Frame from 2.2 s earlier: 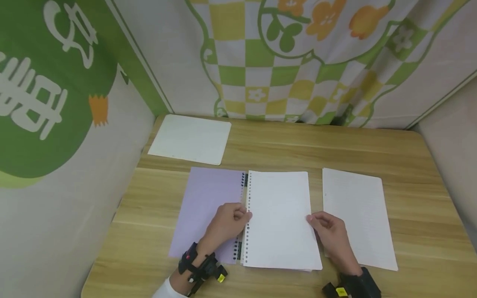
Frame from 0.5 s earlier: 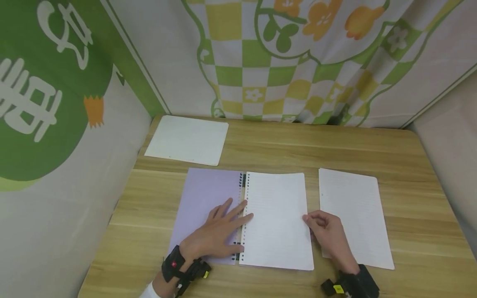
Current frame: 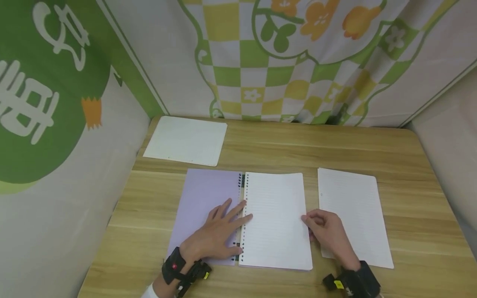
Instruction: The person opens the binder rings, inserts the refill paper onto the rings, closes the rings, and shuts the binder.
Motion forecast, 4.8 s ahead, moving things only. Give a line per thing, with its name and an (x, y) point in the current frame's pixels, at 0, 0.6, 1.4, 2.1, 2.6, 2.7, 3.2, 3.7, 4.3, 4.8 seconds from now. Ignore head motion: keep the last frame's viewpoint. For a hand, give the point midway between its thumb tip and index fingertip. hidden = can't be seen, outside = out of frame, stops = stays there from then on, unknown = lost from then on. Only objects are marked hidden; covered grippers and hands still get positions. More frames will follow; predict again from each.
white punched refill sheet: (352, 216) (352, 216) (352, 216) (359, 215) (354, 211) (347, 213) (307, 214) (283, 217) (276, 218) (276, 219)
left hand: (240, 230) (256, 218) (316, 238) (316, 235) (306, 207) (301, 206) (269, 203) (244, 208) (242, 199) (242, 205)
right hand: (295, 216) (344, 211) (372, 215) (384, 214) (369, 213) (360, 213) (326, 211) (298, 212) (292, 214) (292, 213)

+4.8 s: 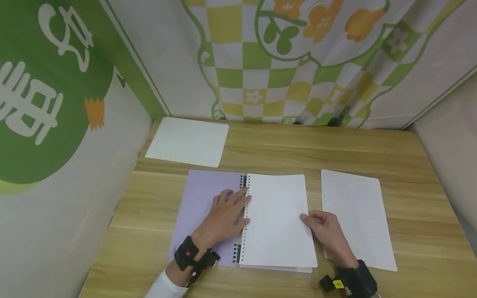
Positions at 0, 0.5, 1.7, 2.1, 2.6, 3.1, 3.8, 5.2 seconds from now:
white punched refill sheet: (356, 219) (356, 219) (356, 219) (356, 219) (356, 219) (356, 219) (357, 215) (287, 219)
left hand: (243, 206) (242, 228) (241, 236) (258, 225) (309, 234) (314, 242) (313, 236) (247, 211)
right hand: (293, 215) (292, 216) (309, 214) (335, 207) (365, 215) (375, 212) (378, 211) (304, 213)

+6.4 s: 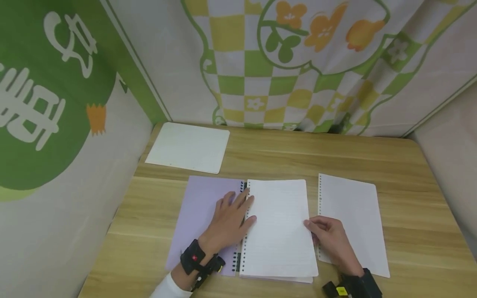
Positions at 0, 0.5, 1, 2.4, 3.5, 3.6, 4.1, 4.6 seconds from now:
white punched refill sheet: (351, 223) (351, 223) (351, 223) (351, 223) (353, 222) (353, 222) (353, 219) (322, 224)
left hand: (247, 205) (247, 203) (244, 231) (268, 231) (312, 246) (312, 245) (306, 220) (283, 214)
right hand: (296, 220) (296, 221) (296, 222) (346, 209) (373, 215) (372, 216) (366, 217) (337, 219)

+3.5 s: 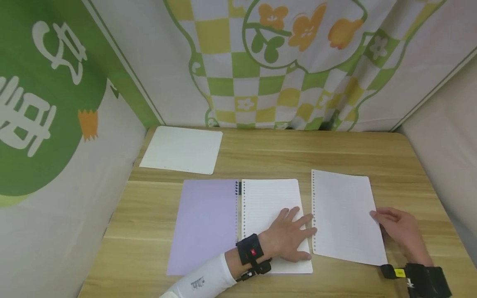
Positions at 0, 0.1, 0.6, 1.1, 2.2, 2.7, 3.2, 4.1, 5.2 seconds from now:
white punched refill sheet: (345, 216) (345, 216) (345, 213) (314, 219) (276, 220) (275, 223) (276, 223) (278, 223) (280, 226)
left hand: (306, 241) (305, 240) (298, 215) (276, 211) (245, 213) (244, 213) (243, 207) (245, 207) (245, 235)
right hand: (364, 209) (364, 209) (358, 211) (329, 213) (289, 212) (289, 214) (289, 214) (292, 214) (295, 220)

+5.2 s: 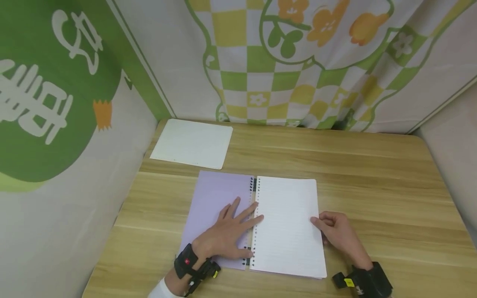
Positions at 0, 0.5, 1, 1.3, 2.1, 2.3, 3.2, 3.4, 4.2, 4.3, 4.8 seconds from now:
white punched refill sheet: (193, 143) (193, 143) (193, 143) (193, 143) (186, 148) (183, 152) (177, 176) (174, 187) (168, 202) (168, 203) (165, 200)
stack of white refill paper: (193, 144) (193, 144) (193, 144) (193, 144) (186, 149) (184, 153) (177, 177) (175, 187) (169, 202) stops
left hand: (252, 233) (260, 229) (200, 154) (196, 156) (185, 162) (180, 166) (175, 179) (169, 189) (147, 190) (145, 190) (135, 186)
right hand: (304, 220) (314, 223) (316, 223) (318, 214) (209, 149) (208, 156) (194, 173) (187, 189) (181, 207) (182, 208) (184, 198)

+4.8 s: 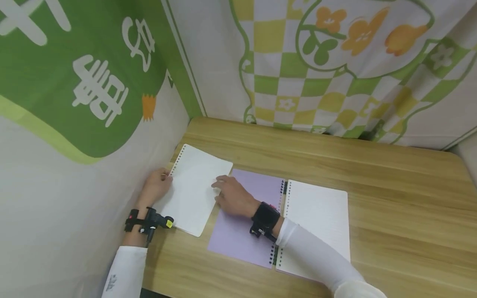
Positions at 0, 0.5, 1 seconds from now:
white punched refill sheet: (193, 190) (200, 184) (228, 189)
left hand: (167, 175) (173, 175) (200, 180)
right hand: (210, 190) (219, 179) (245, 183)

